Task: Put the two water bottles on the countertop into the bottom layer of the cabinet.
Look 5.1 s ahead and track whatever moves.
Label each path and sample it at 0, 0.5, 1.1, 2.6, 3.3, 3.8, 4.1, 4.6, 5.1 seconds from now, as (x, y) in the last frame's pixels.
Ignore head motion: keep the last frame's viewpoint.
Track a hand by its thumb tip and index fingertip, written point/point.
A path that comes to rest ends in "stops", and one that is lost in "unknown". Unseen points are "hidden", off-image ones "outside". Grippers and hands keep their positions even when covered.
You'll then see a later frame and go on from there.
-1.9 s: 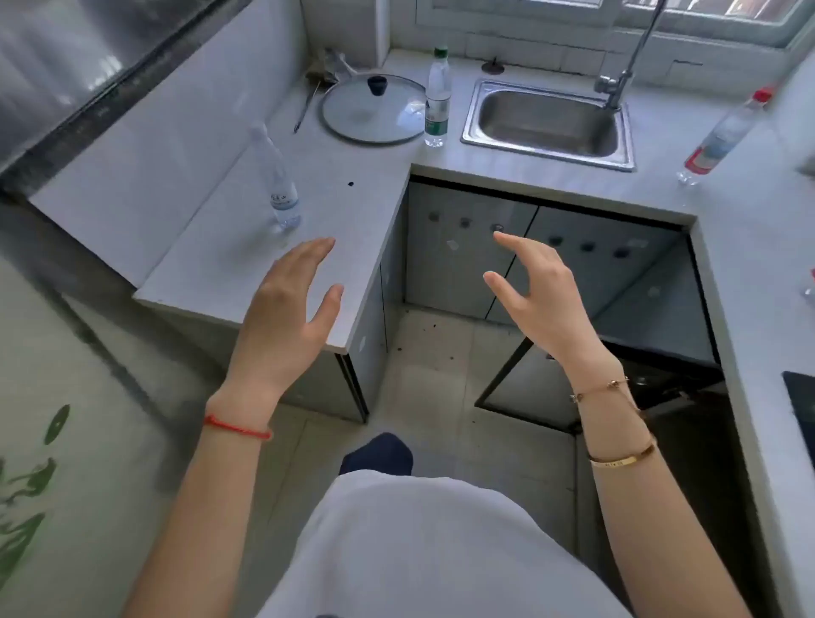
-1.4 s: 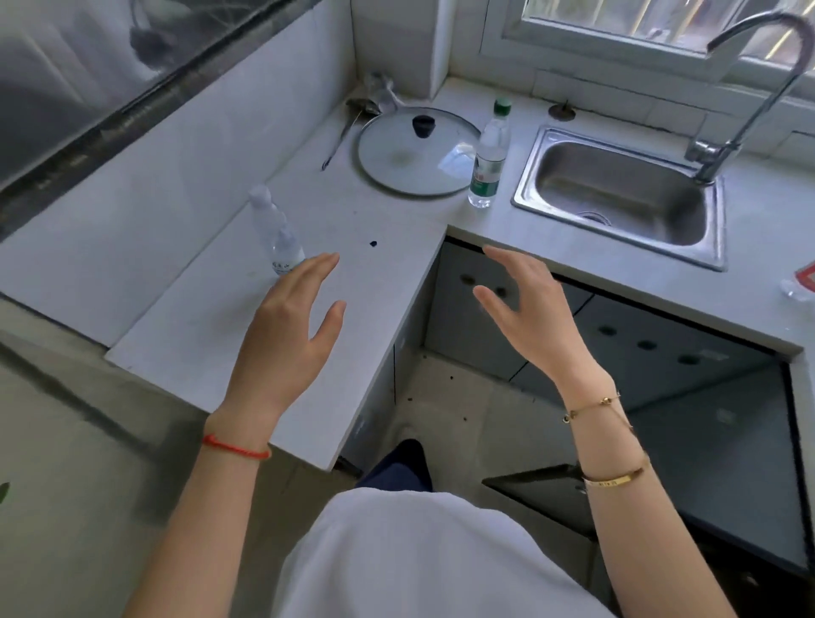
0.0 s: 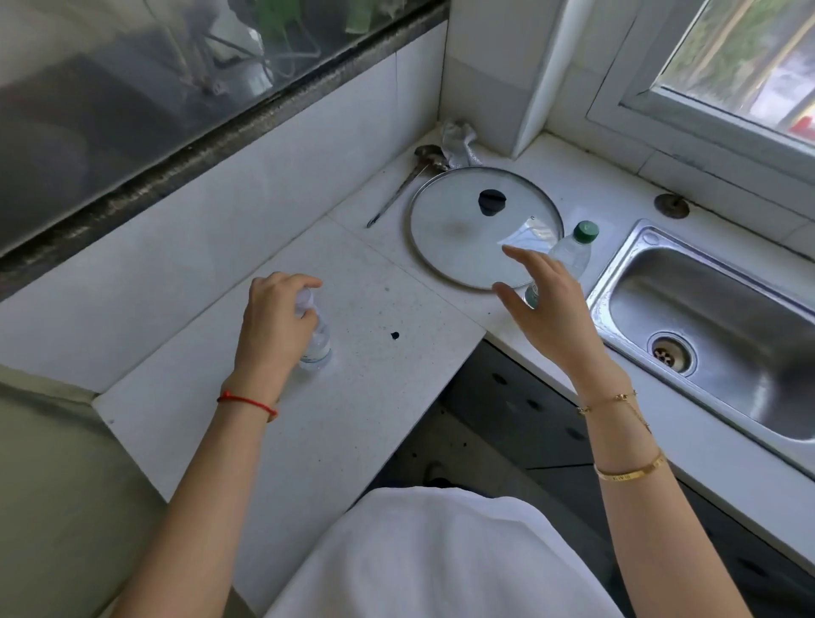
clear water bottle with pale cap and blue label: (312, 331) (447, 287) (462, 305) outside outside outside outside outside outside
green-capped water bottle: (567, 259) (567, 259) (559, 290) outside outside outside outside outside outside
left hand: (298, 312)/(315, 284) (445, 269)/(459, 242) (463, 287)/(477, 258) outside outside outside outside outside outside
right hand: (496, 284)/(506, 247) (584, 241)/(599, 208) (584, 278)/(589, 255) outside outside outside outside outside outside

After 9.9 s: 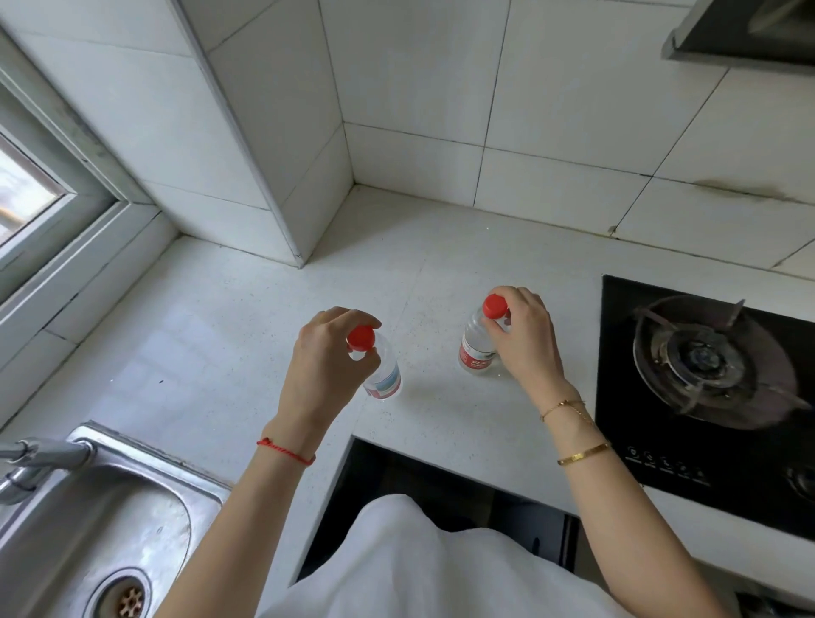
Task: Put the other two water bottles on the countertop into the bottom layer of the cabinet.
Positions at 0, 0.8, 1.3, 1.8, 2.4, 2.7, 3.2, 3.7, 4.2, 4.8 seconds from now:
red-capped water bottle with blue and red label: (377, 364) (364, 546) outside outside outside outside outside (624, 551) (602, 520) (608, 521)
red-capped water bottle with red and white label: (481, 336) (487, 587) outside outside outside outside outside (645, 551) (618, 522) (620, 519)
left hand: (373, 351)/(376, 323) (355, 564)/(374, 534) outside outside outside outside outside (625, 550)/(631, 541) (604, 518)/(609, 509) (611, 523)/(610, 500)
right hand: (489, 318)/(490, 299) (497, 614)/(523, 573) outside outside outside outside outside (656, 559)/(659, 545) (629, 524)/(630, 512) (626, 524)/(632, 505)

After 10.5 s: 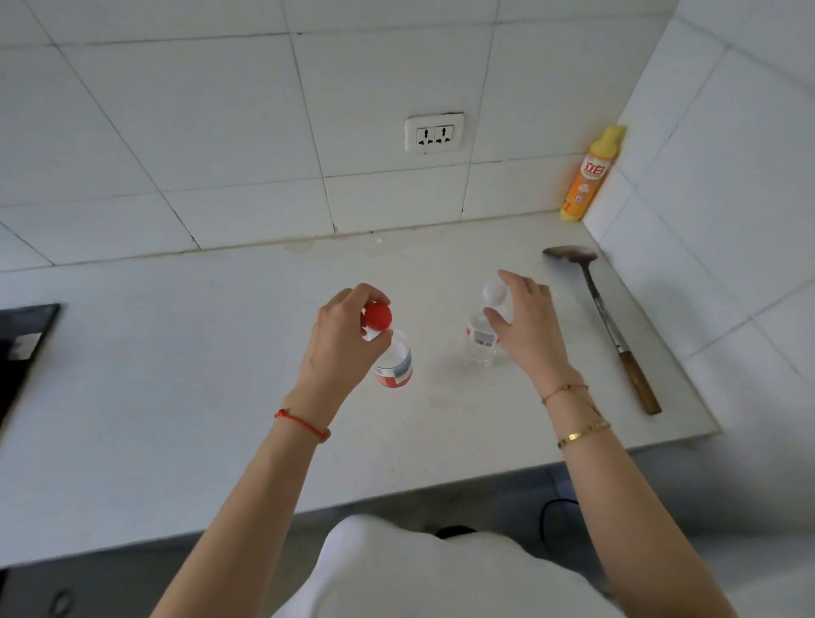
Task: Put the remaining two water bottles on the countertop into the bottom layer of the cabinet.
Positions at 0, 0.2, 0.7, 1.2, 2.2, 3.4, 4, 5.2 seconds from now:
red-capped water bottle with red, white and blue label: (388, 348) (395, 355) (309, 462) outside hidden outside outside (55, 532)
white-capped clear water bottle: (485, 326) (484, 327) (410, 374) outside hidden outside outside (68, 534)
left hand: (382, 334)/(384, 308) (393, 344)/(392, 318) (303, 466)/(287, 437) outside unknown
right hand: (489, 311)/(500, 274) (488, 312)/(493, 291) (414, 371)/(412, 345) outside unknown

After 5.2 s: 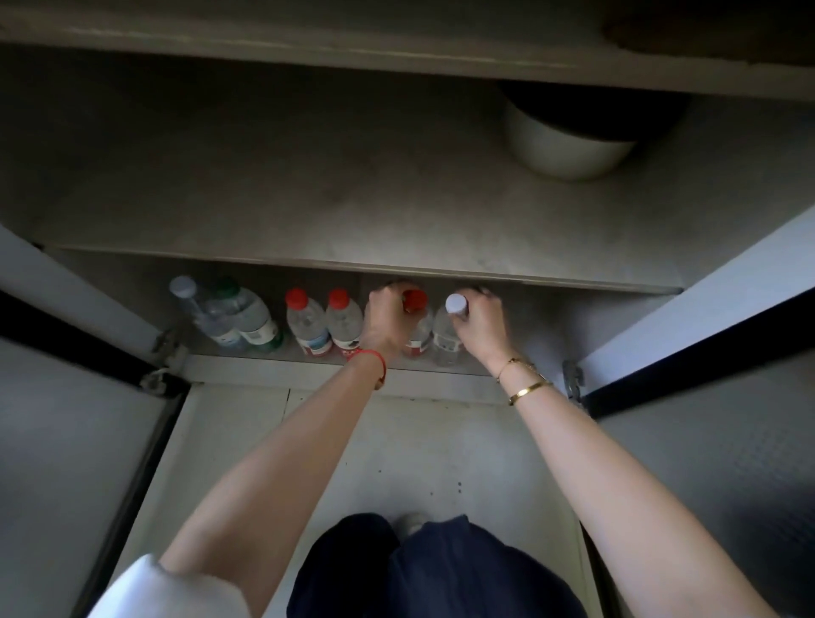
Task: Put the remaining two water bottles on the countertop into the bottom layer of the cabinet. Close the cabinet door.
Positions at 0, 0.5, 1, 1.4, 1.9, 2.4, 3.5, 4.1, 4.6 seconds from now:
red-capped water bottle with red, white and blue label: (416, 322) (407, 339) stops
white-capped clear water bottle: (450, 329) (441, 353) stops
grey cabinet door with black frame and three vents: (70, 446) (70, 446) (70, 446) (70, 446) outside outside (38, 381) (168, 259) (181, 232)
left hand: (422, 310)/(418, 294) (394, 330)/(388, 289) (50, 493)/(17, 441) outside unknown
right hand: (459, 315)/(455, 302) (428, 326)/(439, 297) (37, 405)/(25, 330) unknown

